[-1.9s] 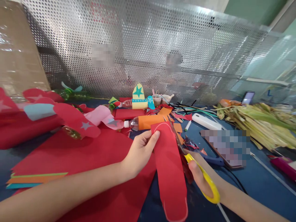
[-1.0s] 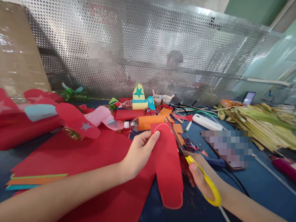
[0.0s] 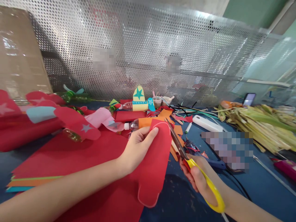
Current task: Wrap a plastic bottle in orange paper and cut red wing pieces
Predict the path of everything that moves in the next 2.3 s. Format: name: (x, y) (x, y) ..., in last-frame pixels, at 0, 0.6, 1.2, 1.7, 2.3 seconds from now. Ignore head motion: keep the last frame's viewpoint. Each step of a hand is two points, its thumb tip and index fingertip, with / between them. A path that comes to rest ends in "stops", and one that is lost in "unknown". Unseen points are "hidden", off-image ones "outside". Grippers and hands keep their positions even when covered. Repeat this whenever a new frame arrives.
red paper wing piece: (155, 161) (150, 158) (144, 151) (142, 151) (139, 147)
left hand: (160, 129)/(158, 138) (159, 127)/(160, 135) (158, 124)/(160, 129) (158, 124)/(157, 128) (157, 124)/(155, 128)
right hand: (189, 164)/(188, 173) (191, 162)/(188, 173) (186, 160)/(188, 173) (182, 161)/(186, 173) (187, 158)/(191, 173)

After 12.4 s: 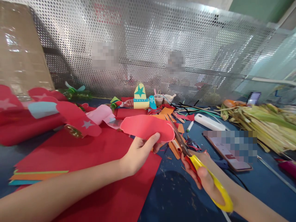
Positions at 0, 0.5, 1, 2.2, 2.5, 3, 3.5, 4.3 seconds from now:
red paper wing piece: (147, 128) (148, 127) (143, 123) (149, 123) (148, 123) (151, 127) (149, 129) (152, 133)
scissors with yellow and red handles: (192, 160) (190, 160) (189, 160) (188, 160) (187, 161) (185, 160) (184, 159) (171, 154)
left hand: (162, 133)/(158, 144) (163, 132)/(162, 138) (163, 131)/(164, 140) (159, 128)/(161, 133) (161, 130)/(163, 137) (165, 134)/(165, 142) (163, 137)/(162, 144) (157, 139)/(160, 148)
right hand: (200, 167)/(191, 169) (195, 163)/(190, 169) (193, 165)/(189, 170) (189, 167)/(189, 172) (191, 171)/(190, 175) unknown

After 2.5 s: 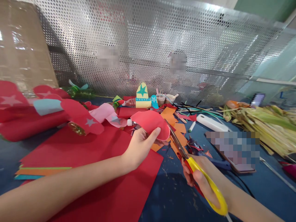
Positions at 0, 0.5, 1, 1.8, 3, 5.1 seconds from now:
red paper wing piece: (151, 122) (154, 126) (152, 128) (154, 132) (158, 159) (169, 161)
scissors with yellow and red handles: (189, 161) (188, 160) (186, 159) (172, 153) (187, 137) hidden
left hand: (164, 129)/(165, 136) (167, 134)/(167, 141) (166, 137)/(165, 143) (160, 138)/(162, 148) (165, 134)/(179, 158) (166, 131)/(166, 132)

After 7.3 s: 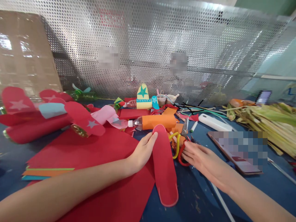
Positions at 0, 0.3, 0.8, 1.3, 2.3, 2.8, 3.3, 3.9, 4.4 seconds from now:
red paper wing piece: (164, 163) (164, 164) (166, 163) (161, 152) (162, 160) (174, 151) (176, 156) (183, 161) (182, 158)
scissors with yellow and red handles: (182, 138) (179, 140) (179, 138) (178, 139) (174, 132) stops
left hand: (158, 132)/(161, 133) (159, 133)/(163, 137) (161, 135)/(158, 145) (153, 129)/(155, 133) (160, 133)/(160, 137) (167, 146)/(171, 151) (176, 151)/(177, 162) (182, 170)/(182, 169) (181, 163)/(178, 170)
right hand: (183, 141)/(178, 143) (184, 143)/(179, 146) (181, 147)/(178, 138) (180, 150)/(177, 140) (184, 155)/(176, 152) (177, 155)/(186, 161) (182, 150)/(186, 146) (187, 145)/(189, 151) (187, 143)/(187, 149)

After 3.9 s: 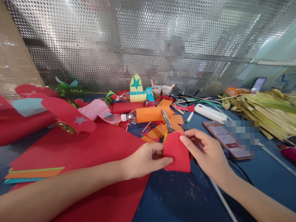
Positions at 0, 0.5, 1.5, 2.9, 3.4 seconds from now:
red paper wing piece: (177, 152) (176, 150) (170, 136) (164, 128) (167, 127)
left hand: (176, 162)/(177, 161) (175, 155)/(172, 162) (174, 153)/(175, 142) (172, 145)/(170, 138) (172, 145)/(166, 130)
right hand: (181, 137)/(183, 143) (181, 135)/(182, 140) (171, 149)/(172, 144) (176, 140)/(175, 148) (175, 143)/(176, 149)

